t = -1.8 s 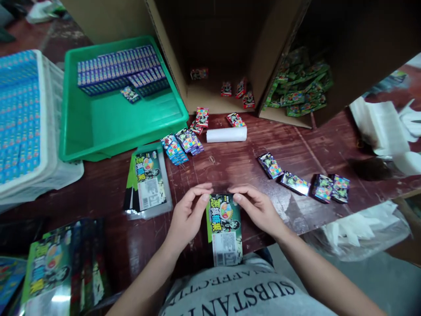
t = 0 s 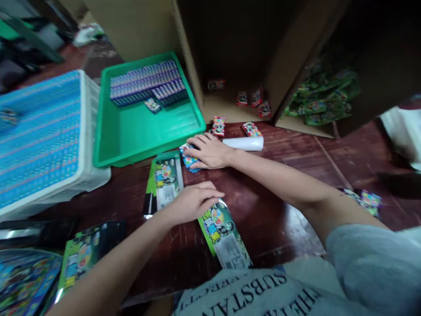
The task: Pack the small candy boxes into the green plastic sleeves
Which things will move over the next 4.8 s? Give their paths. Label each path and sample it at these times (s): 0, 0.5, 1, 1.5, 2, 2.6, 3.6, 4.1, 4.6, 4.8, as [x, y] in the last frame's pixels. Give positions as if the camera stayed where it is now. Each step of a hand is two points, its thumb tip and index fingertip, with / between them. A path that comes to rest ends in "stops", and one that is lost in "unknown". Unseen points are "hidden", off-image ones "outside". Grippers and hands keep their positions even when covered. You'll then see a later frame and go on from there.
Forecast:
green printed plastic sleeve: [222, 233] [221, 227] [223, 237] [223, 225] [227, 225] [228, 209] [217, 199] [220, 209] [223, 220] [225, 225]
blue and purple candy packets: [192, 155] [287, 235] [273, 246] [268, 230] [271, 233] hidden hidden hidden hidden hidden
black candy packet: [290, 177] [290, 177] [290, 177] [290, 177] [290, 177] [269, 202] hidden hidden hidden hidden
red candy packet: [251, 130] [251, 130] [251, 130] [251, 130] [251, 130] [251, 130] [251, 130] [261, 137] [260, 179] [260, 179]
left hand: [219, 201]/[226, 197] [210, 195]/[210, 202] [207, 209]/[203, 212] [205, 207]/[201, 207] [210, 204]/[207, 205] [204, 188]/[204, 190] [194, 179]/[197, 181] unknown
right hand: [192, 168]/[186, 152] [277, 251]/[293, 219] [271, 276]/[265, 231] [266, 260]/[261, 213] [281, 253]/[270, 217] [283, 225]/[281, 191] [271, 169]/[261, 151] [266, 150]/[257, 118] [295, 100]/[301, 67] [309, 106]/[304, 92]

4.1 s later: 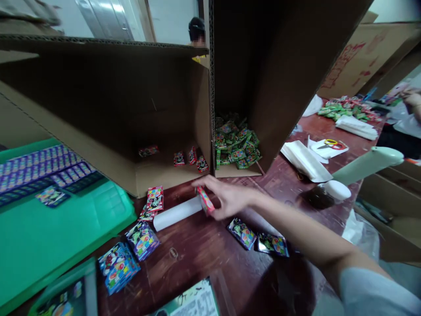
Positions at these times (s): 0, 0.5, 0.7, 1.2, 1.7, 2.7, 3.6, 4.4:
red candy packet: [205, 201] [220, 251] [220, 251] [220, 251] [220, 251] [211, 282] outside hidden
green candy packet: hidden hidden [234, 155] [268, 305] [250, 270] [224, 286] outside outside
right hand: [211, 219]/[190, 191] [223, 158]/[216, 135] [231, 166]/[224, 155] outside/[257, 251] [257, 276]/[233, 261] [228, 311]/[206, 275] outside outside

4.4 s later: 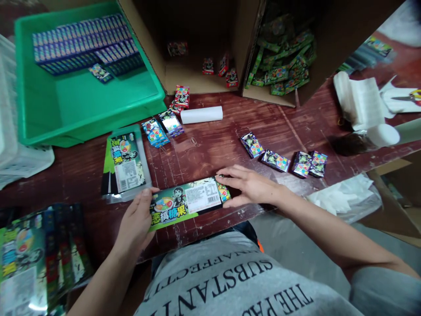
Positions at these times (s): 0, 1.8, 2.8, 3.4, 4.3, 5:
green printed plastic sleeve: [184, 201] [207, 197] [220, 212] [204, 194] [204, 182] [204, 182]
white roll of sticker paper: [201, 115] [201, 115] [201, 115] [201, 115] [213, 137] [215, 143]
right hand: [228, 206]/[216, 177] [229, 172]/[226, 159] [229, 178]/[227, 180] [214, 152]/[207, 146] [218, 119]/[214, 100] [217, 125]/[215, 120]

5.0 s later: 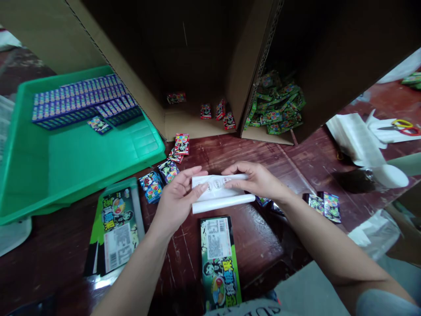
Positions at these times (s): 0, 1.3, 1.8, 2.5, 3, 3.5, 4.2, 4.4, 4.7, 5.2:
green printed plastic sleeve: [220, 262] [220, 262] [226, 293] outside outside outside outside outside stops
green printed plastic sleeve: [118, 227] [118, 227] [118, 227] [118, 227] [118, 227] [118, 227] [117, 241] [70, 312] outside outside
left hand: [209, 187]/[202, 171] [204, 199]/[188, 180] [211, 244]/[213, 239] [206, 311]/[204, 266] outside outside unknown
right hand: [227, 186]/[224, 177] [238, 186]/[239, 159] [233, 253]/[226, 212] outside/[202, 264] [281, 283]/[276, 270] outside/[220, 273] [126, 300]/[120, 285] outside outside outside/[208, 291]

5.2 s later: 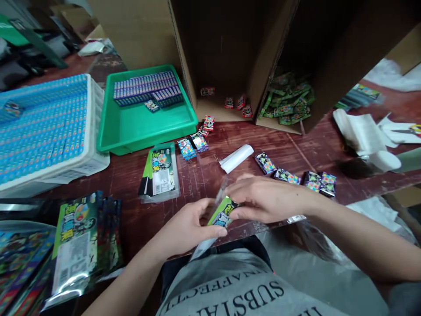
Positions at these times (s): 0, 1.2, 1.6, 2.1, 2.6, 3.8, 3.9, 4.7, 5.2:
green printed plastic sleeve: [214, 226] [209, 204] [204, 208] [203, 212] [203, 212] [209, 199] [211, 199] [221, 203] [214, 195]
blue and purple candy packets: [193, 145] [193, 145] [193, 145] [193, 145] [193, 145] [256, 201] [256, 202] [257, 205] hidden
left hand: [224, 224]/[227, 208] [201, 186]/[189, 170] [190, 179]/[187, 172] [192, 180]/[190, 183] [191, 188]/[194, 188] [195, 175]/[192, 180] [197, 176]/[194, 181] [205, 182]/[203, 186] [196, 172]/[196, 177]
right hand: [225, 199]/[222, 184] [218, 185]/[219, 169] [213, 178]/[207, 169] [202, 177]/[204, 181] [197, 165]/[193, 155] [255, 220]/[250, 186] [254, 222]/[248, 186] [264, 222]/[256, 193] [266, 170]/[265, 150]

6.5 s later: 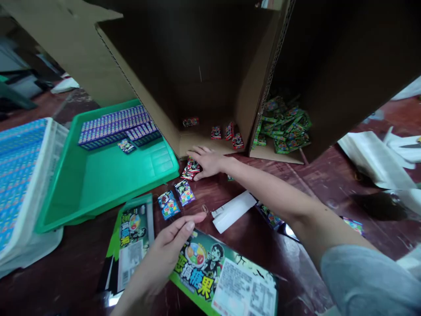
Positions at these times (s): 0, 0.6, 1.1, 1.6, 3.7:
green printed plastic sleeve: [222, 276] outside outside outside [205, 296]
green candy packet: [230, 178] [237, 217] [245, 258] [236, 284] [248, 280]
red candy packet: [193, 164] [202, 293] [202, 293] [202, 293] hidden
left hand: [197, 222]/[203, 215] [165, 279]/[170, 259] [197, 273]/[208, 251] [160, 312]/[164, 296] [160, 302]/[165, 293]
right hand: [198, 177]/[189, 153] [210, 196]/[215, 170] [244, 250]/[234, 233] [242, 314]/[224, 257] outside/[247, 274]

